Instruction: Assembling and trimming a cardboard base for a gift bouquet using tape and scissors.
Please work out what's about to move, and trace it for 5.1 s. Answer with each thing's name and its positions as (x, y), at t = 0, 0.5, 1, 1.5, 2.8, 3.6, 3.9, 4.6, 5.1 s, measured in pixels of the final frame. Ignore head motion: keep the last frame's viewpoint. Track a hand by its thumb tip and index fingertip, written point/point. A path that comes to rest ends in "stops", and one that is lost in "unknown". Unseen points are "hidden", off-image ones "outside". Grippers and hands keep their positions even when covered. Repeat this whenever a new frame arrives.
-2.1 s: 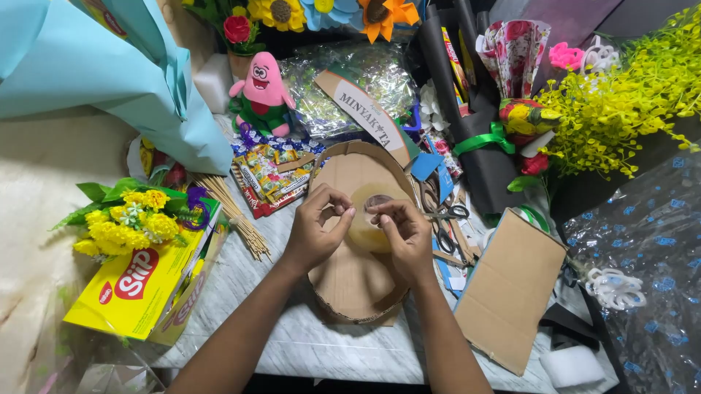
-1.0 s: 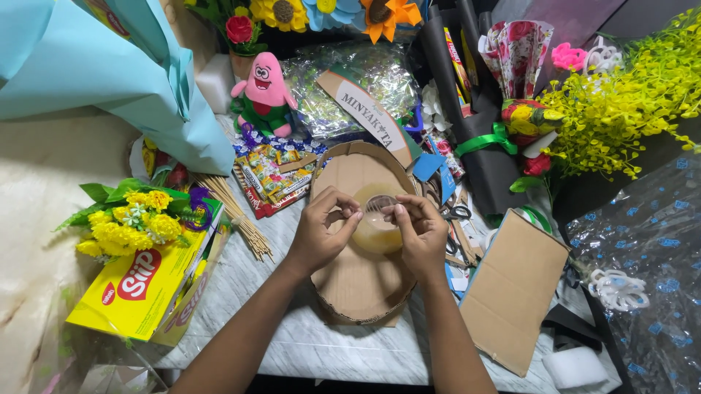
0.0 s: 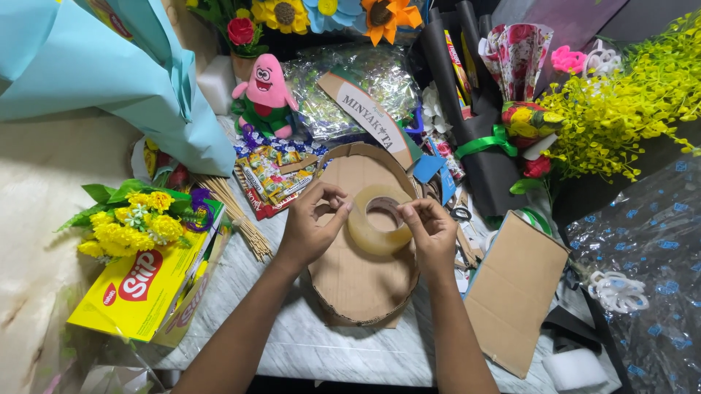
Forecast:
strip of clear tape: (375, 207) (366, 218) stops
left hand: (348, 204)/(345, 198) (365, 215)/(354, 206) (360, 215)/(354, 211) (359, 215)/(357, 211) (353, 217)/(354, 214) (360, 222)/(352, 209) (362, 221)/(354, 209) (359, 225)/(358, 210) (359, 214)/(352, 206)
right hand: (404, 206)/(404, 206) (366, 227)/(376, 219) (375, 223)/(384, 205) (371, 224)/(369, 206) (381, 219)/(378, 223) (394, 212)/(391, 210) (366, 221)/(375, 223) (375, 228)/(379, 219) (377, 226)/(381, 215)

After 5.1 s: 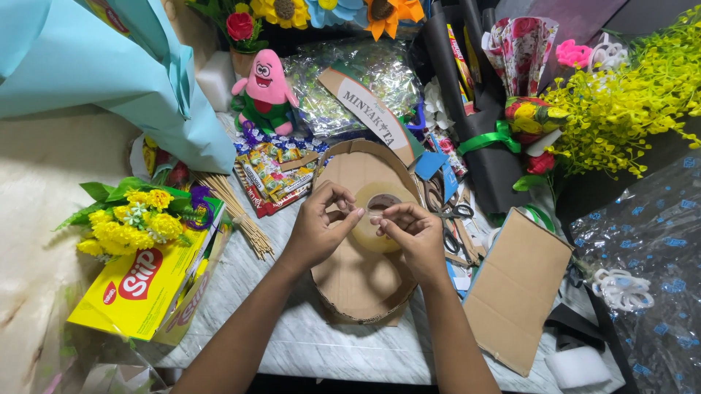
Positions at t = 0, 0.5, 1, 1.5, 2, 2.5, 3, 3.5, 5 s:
strip of clear tape: (369, 216) (362, 211) (367, 212) (369, 209) (369, 204) (370, 203) (371, 201) (373, 201) (409, 187)
left hand: (360, 211)/(353, 203) (352, 204)/(348, 201) (352, 204)/(351, 203) (353, 205)/(354, 201) (348, 198)/(353, 198) (337, 193)/(345, 186) (341, 197)/(344, 184) (333, 197)/(337, 184) (373, 250)/(380, 232)
right hand: (379, 223)/(383, 212) (374, 217)/(380, 206) (381, 214)/(382, 213) (385, 210)/(385, 207) (392, 209)/(394, 211) (393, 212)/(407, 198) (378, 230)/(410, 186) (379, 232)/(422, 178) (403, 221)/(456, 181)

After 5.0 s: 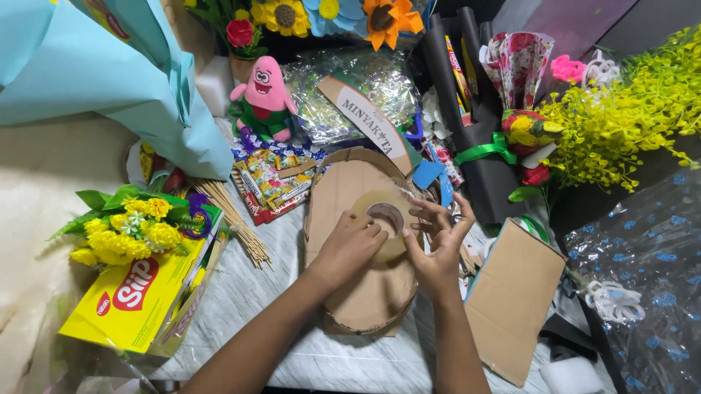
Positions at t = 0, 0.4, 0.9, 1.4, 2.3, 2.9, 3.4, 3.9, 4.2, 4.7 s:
roll of clear tape: (380, 225) (387, 215) (276, 147) (265, 157) (270, 166) stops
oval cardboard tray: (361, 241) (361, 241) (361, 241) (361, 241) (363, 239) (363, 239) (364, 240) (369, 239) (351, 236) (329, 227)
strip of clear tape: (410, 198) (438, 192) (427, 191) (411, 184) (439, 200) hidden hidden hidden hidden (442, 196)
left hand: (372, 259)/(379, 241) (378, 254)/(380, 234) (292, 185)/(290, 159) (278, 192)/(278, 165) (323, 209)/(303, 214) (313, 229)/(308, 213) (308, 230)/(307, 205) (328, 228)/(312, 198) (314, 219)/(314, 190) (291, 211)/(292, 171)
right hand: (403, 231)/(456, 193) (416, 229)/(484, 209) (396, 236)/(449, 202) (383, 242)/(415, 202) (413, 238)/(447, 198) (418, 253)/(435, 203) (413, 253)/(433, 206) (412, 249)/(433, 204) (407, 246)/(428, 206) (421, 223)/(464, 197)

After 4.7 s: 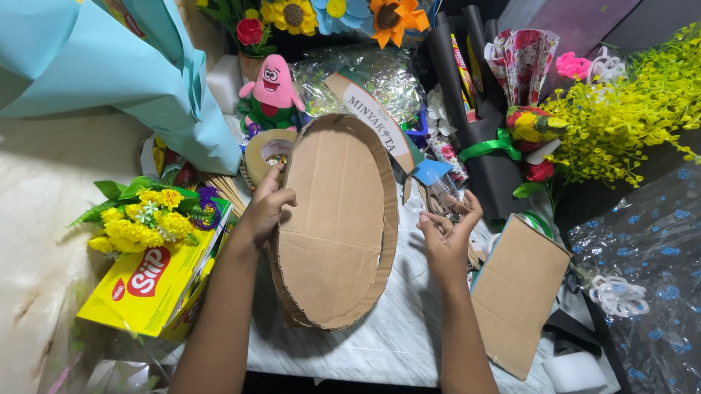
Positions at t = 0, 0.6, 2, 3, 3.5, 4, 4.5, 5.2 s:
oval cardboard tray: (334, 221) (350, 194) (377, 185) (378, 187) (384, 169) (377, 173) (383, 182) (365, 189)
strip of clear tape: (445, 190) (436, 195) (458, 203) (457, 202) (471, 186) (465, 187) (467, 189) (455, 186)
left hand: (296, 204)/(298, 166) (300, 191)/(286, 153) (309, 196)/(326, 159) (340, 229)/(337, 156) (328, 195)/(324, 166) (327, 199)/(321, 171) (335, 186)/(331, 161) (314, 178)/(301, 151)
right hand: (424, 217)/(467, 192) (423, 223)/(450, 193) (426, 216)/(479, 197) (425, 215)/(471, 201) (430, 215)/(500, 197) (425, 216)/(494, 197) (435, 211)/(490, 199) (423, 220)/(487, 194)

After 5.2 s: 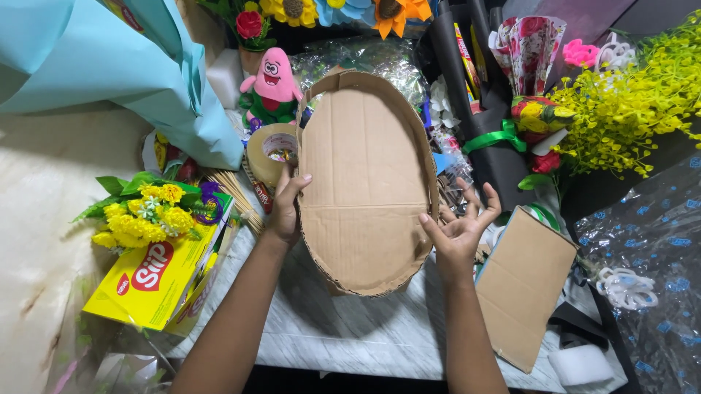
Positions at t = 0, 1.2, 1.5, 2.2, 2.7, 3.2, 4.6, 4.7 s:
oval cardboard tray: (366, 183) (365, 184) (362, 185) (370, 190) (379, 189) (383, 188) (417, 165) (416, 162)
strip of clear tape: (458, 178) (455, 182) (451, 186) (478, 181) (485, 183) (491, 185) (507, 198) (503, 197)
left hand: (314, 172)/(301, 145) (297, 182)/(300, 178) (295, 182)/(297, 183) (291, 194)/(293, 173) (323, 191)/(319, 165) (329, 192)/(320, 153) (345, 211)/(335, 185) (341, 198)/(333, 171)
right hand: (425, 213)/(490, 186) (437, 214)/(487, 188) (433, 213)/(482, 187) (430, 213)/(511, 197) (435, 207)/(516, 202) (434, 209)/(522, 209) (468, 202)/(535, 220) (463, 202)/(531, 219)

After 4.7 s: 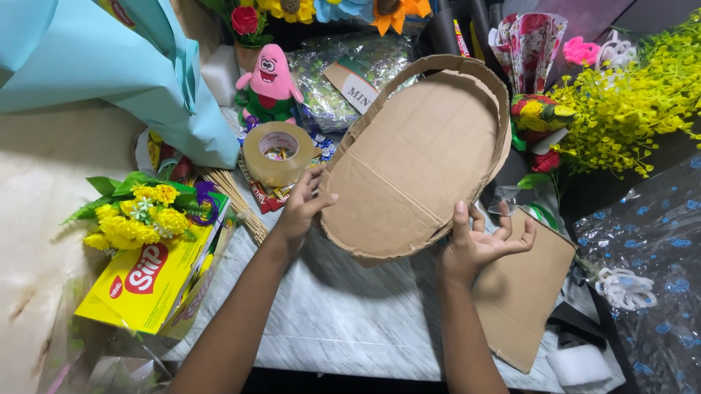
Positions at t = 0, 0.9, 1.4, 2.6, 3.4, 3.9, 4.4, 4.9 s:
oval cardboard tray: (415, 161) (380, 192) (375, 176) (370, 175) (363, 168) (357, 160) (369, 162) (383, 139)
strip of clear tape: (503, 197) (493, 178) (474, 184) hidden hidden hidden hidden (500, 156)
left hand: (338, 197)/(330, 170) (284, 157)/(291, 153) (270, 164)/(298, 157) (365, 219)/(361, 193) (358, 207)/(356, 179) (357, 206)/(354, 177) (370, 213)/(361, 174) (349, 199)/(352, 182)
right hand: (462, 202)/(530, 219) (436, 219)/(500, 200) (419, 215)/(487, 210) (385, 232)/(434, 202) (392, 230)/(433, 205) (391, 232)/(418, 212) (400, 217)/(455, 207) (452, 206)/(542, 171)

